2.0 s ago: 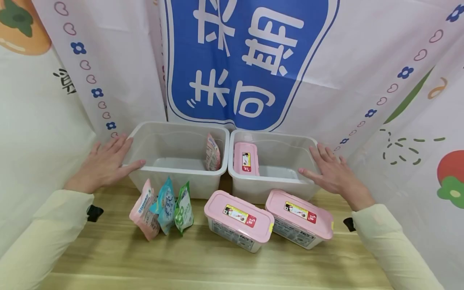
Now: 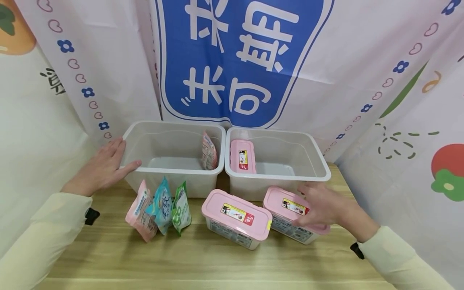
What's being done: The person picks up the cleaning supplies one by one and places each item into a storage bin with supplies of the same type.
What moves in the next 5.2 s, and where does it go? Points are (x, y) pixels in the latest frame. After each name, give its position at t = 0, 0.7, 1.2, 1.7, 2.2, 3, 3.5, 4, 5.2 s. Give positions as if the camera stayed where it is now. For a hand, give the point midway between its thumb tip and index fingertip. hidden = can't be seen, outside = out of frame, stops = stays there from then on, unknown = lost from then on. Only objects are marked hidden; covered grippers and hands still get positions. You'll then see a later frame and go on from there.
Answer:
white tub with pink lid: (296, 215) (295, 215) (299, 217) (306, 219) (312, 217) (315, 203) (313, 182) (302, 162) (286, 135)
right hand: (287, 208) (286, 213) (290, 215) (298, 216) (303, 215) (303, 195) (303, 174) (291, 152) (274, 121)

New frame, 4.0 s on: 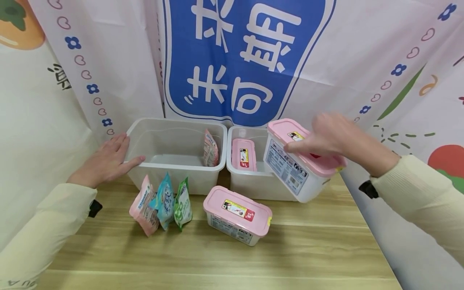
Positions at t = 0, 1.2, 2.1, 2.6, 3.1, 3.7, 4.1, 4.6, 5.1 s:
white tub with pink lid: (302, 160) (287, 134) (278, 143) (275, 147) (274, 149) (272, 151) (272, 153) (269, 154) (269, 156)
right hand: (292, 149) (276, 119) (268, 131) (265, 135) (264, 142) (264, 144) (262, 149) (260, 145) (259, 149)

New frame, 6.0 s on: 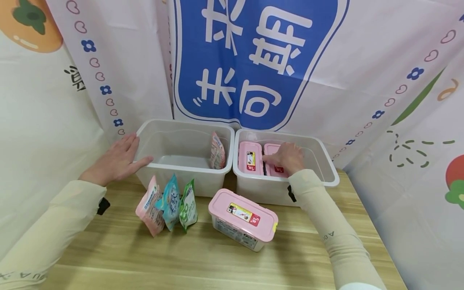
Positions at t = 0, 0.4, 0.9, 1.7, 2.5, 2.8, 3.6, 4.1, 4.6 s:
right hand: (266, 155) (265, 154) (266, 156) (271, 164) (247, 195) (242, 210) (237, 220) (237, 216) (244, 216)

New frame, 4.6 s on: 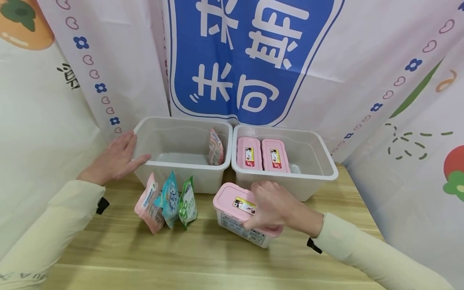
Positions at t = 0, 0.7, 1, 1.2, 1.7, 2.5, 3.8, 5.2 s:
white tub with pink lid: (247, 215) (273, 216) (287, 212) (296, 207) (308, 186) (309, 160) (311, 138) (309, 150)
right hand: (243, 212) (265, 211) (279, 205) (288, 198) (298, 175) (300, 152) (300, 127) (299, 145)

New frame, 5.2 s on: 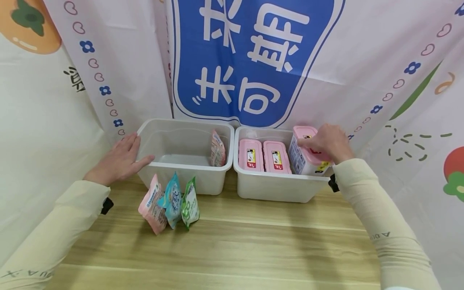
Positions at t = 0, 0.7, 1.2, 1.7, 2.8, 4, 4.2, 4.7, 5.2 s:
white tub with pink lid: (310, 151) (307, 155) (305, 156) (304, 158) stops
right hand: (301, 146) (297, 152) (295, 153) (293, 154) (290, 158) (290, 162) (290, 162) (295, 157) (306, 151)

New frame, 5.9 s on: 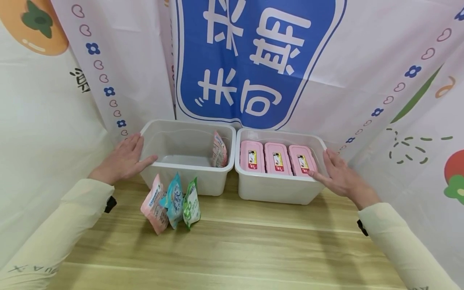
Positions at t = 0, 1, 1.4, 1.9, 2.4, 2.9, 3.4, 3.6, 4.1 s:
left hand: (143, 146) (142, 144) (138, 151) (134, 176) (142, 192) (147, 200) stops

